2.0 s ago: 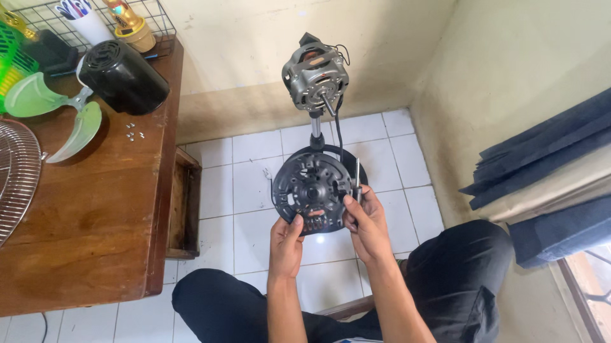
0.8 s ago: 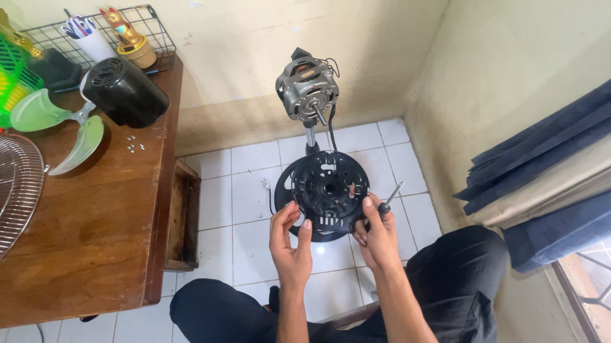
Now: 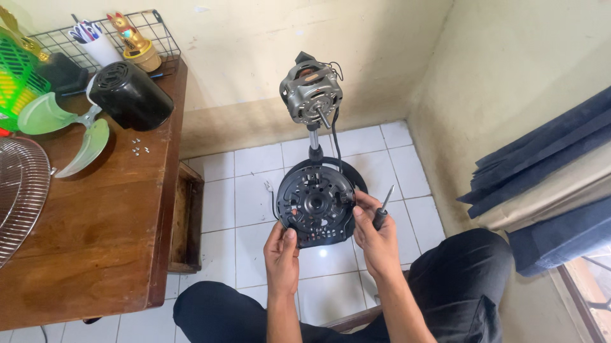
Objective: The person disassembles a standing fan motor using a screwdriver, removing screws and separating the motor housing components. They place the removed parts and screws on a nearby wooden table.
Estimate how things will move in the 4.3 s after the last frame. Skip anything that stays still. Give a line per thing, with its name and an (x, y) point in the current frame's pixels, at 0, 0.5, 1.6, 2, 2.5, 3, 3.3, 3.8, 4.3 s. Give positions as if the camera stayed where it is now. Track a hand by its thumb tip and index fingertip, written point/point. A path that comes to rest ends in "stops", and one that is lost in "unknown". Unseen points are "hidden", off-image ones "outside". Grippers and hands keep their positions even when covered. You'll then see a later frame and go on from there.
black round plastic motor plate: (316, 205) (314, 198) (328, 207) (323, 209) (312, 201) (322, 189) (332, 180) (334, 176) (292, 182)
black-handled screwdriver: (382, 212) (366, 223) (386, 214) (386, 213) (386, 222) (357, 217) (381, 206) (386, 181) (344, 176)
left hand: (292, 229)/(296, 213) (295, 229)/(297, 213) (299, 234)/(300, 216) (296, 236)/(298, 220) (290, 235)/(288, 217) (321, 231)/(316, 212) (340, 231)/(342, 212) (283, 215)/(274, 196) (269, 213)/(272, 189)
right hand: (356, 209)/(353, 193) (338, 220)/(338, 205) (367, 209)/(357, 203) (365, 210)/(355, 197) (354, 217)/(355, 204) (326, 227)/(333, 195) (351, 207)/(351, 191) (367, 182)/(358, 180) (323, 179)/(315, 179)

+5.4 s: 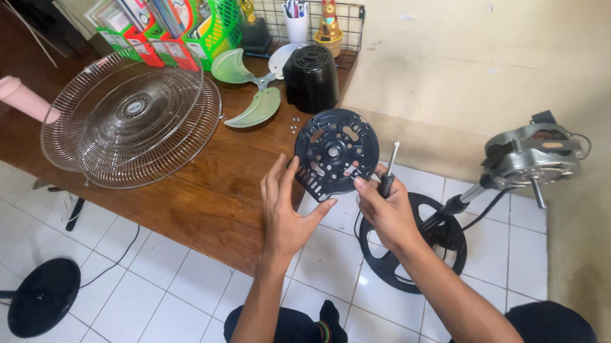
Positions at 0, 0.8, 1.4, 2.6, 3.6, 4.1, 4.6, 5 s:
black round plastic motor plate: (334, 152) (244, 156) (238, 146) (233, 140) (230, 147) stops
black-handled screwdriver: (388, 175) (280, 141) (267, 131) (265, 136) (473, 236) (604, 192) (568, 163) (548, 166)
metal fan motor: (531, 155) (531, 155) (531, 155) (531, 155) (531, 155) (539, 156) (522, 151) (511, 151)
left hand: (333, 202)/(295, 157) (249, 184)/(211, 162) (243, 170)/(209, 152) (234, 160)/(205, 145) (368, 206)/(361, 181) (525, 180)/(522, 145) (515, 158)/(519, 129) (497, 150)/(511, 130)
right hand: (358, 181)/(354, 167) (269, 161)/(272, 143) (261, 143)/(270, 141) (260, 143)/(264, 137) (475, 242)/(459, 238) (570, 182)/(563, 185) (550, 155)/(556, 137) (530, 165)/(541, 152)

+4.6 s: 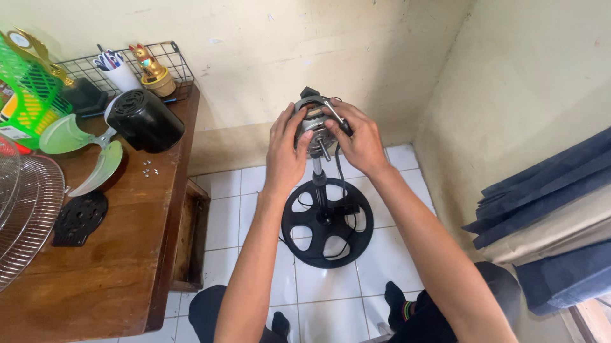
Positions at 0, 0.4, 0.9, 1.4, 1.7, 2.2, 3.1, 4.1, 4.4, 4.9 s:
black-handled screwdriver: (341, 122) (330, 130) (342, 120) (329, 106) (324, 111) (326, 113) (325, 121) (333, 128) stops
left hand: (309, 132)/(304, 109) (297, 131)/(300, 112) (316, 135)/(311, 121) (323, 143)/(306, 120) (302, 148)/(282, 124) (321, 155)/(312, 146) (313, 159)/(314, 151) (320, 156)/(322, 153) (251, 149)/(259, 148) (307, 137)/(304, 112)
right hand: (327, 121)/(326, 107) (318, 134)/(323, 121) (333, 130)/(330, 118) (321, 118)/(311, 98) (314, 121)/(309, 104) (317, 122)/(318, 105) (311, 129)/(322, 116) (330, 141)/(329, 117) (324, 137)/(328, 102) (321, 138)/(327, 102)

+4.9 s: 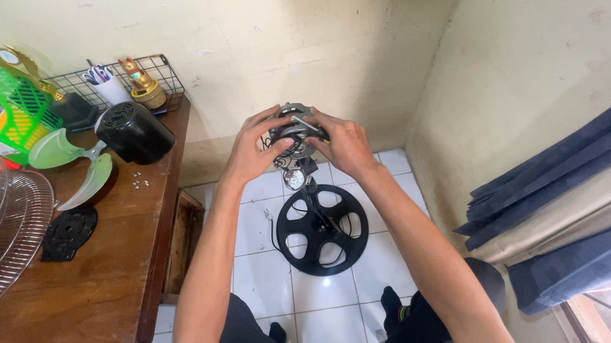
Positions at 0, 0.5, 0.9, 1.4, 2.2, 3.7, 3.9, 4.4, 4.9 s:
black-handled screwdriver: (315, 131) (321, 140) (324, 169) (314, 162) (315, 158) stops
left hand: (292, 142)/(289, 118) (290, 133)/(285, 124) (293, 132)/(287, 126) (292, 130)/(287, 125) (291, 132)/(291, 126) (288, 144)/(287, 128) (289, 137)/(286, 126) (295, 144)/(287, 127) (293, 146)/(287, 129)
right hand: (307, 142)/(310, 108) (312, 149)/(313, 122) (326, 178)/(322, 159) (314, 170)/(313, 150) (317, 159)/(319, 154) (311, 162)/(323, 162) (312, 167)/(319, 155) (311, 165)/(314, 150) (315, 163)/(322, 162)

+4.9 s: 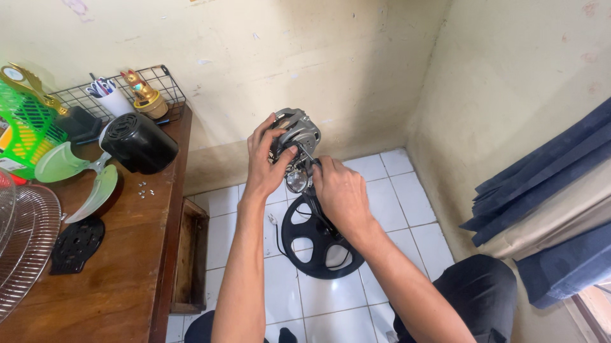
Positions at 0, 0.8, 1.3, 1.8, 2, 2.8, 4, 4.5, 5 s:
right hand: (314, 167)/(321, 166) (309, 164)/(321, 168) (311, 175)/(313, 158) (311, 167)/(319, 159) (310, 172)/(313, 159) (314, 175)/(311, 158) (311, 169)/(320, 170) (312, 175)/(316, 156) (314, 170)/(322, 166)

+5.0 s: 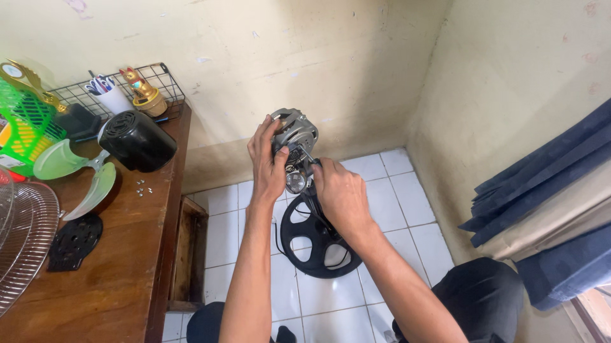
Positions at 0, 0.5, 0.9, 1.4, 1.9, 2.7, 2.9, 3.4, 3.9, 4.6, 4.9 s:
black-handled screwdriver: (312, 161) (312, 160) (313, 161) (310, 164) (310, 165) (312, 182) (310, 193) (305, 205) (307, 208) (310, 213) (335, 215)
small black wired capacitor: (295, 154) (295, 154) (295, 154) (295, 153) (295, 154) (288, 170) (286, 183) (284, 196) (287, 197) (290, 198) (291, 191)
small silver screw: hidden hidden hidden hidden hidden hidden hidden hidden hidden (296, 191) (321, 185)
left hand: (287, 148)/(278, 122) (284, 150)/(279, 124) (284, 152)/(280, 124) (286, 152)/(280, 124) (287, 154)/(282, 125) (294, 176)/(287, 154) (293, 189)/(286, 168) (291, 201)/(284, 185) (291, 200)/(288, 188) (295, 203)/(289, 188) (297, 197)/(288, 186)
right hand: (314, 167)/(322, 163) (314, 165)/(321, 158) (315, 173)/(314, 156) (313, 174)/(313, 145) (306, 171)/(302, 137) (305, 185)/(299, 155) (310, 202)/(297, 170) (301, 215)/(302, 192) (301, 216)/(296, 189) (307, 217)/(301, 193) (332, 212)/(324, 185)

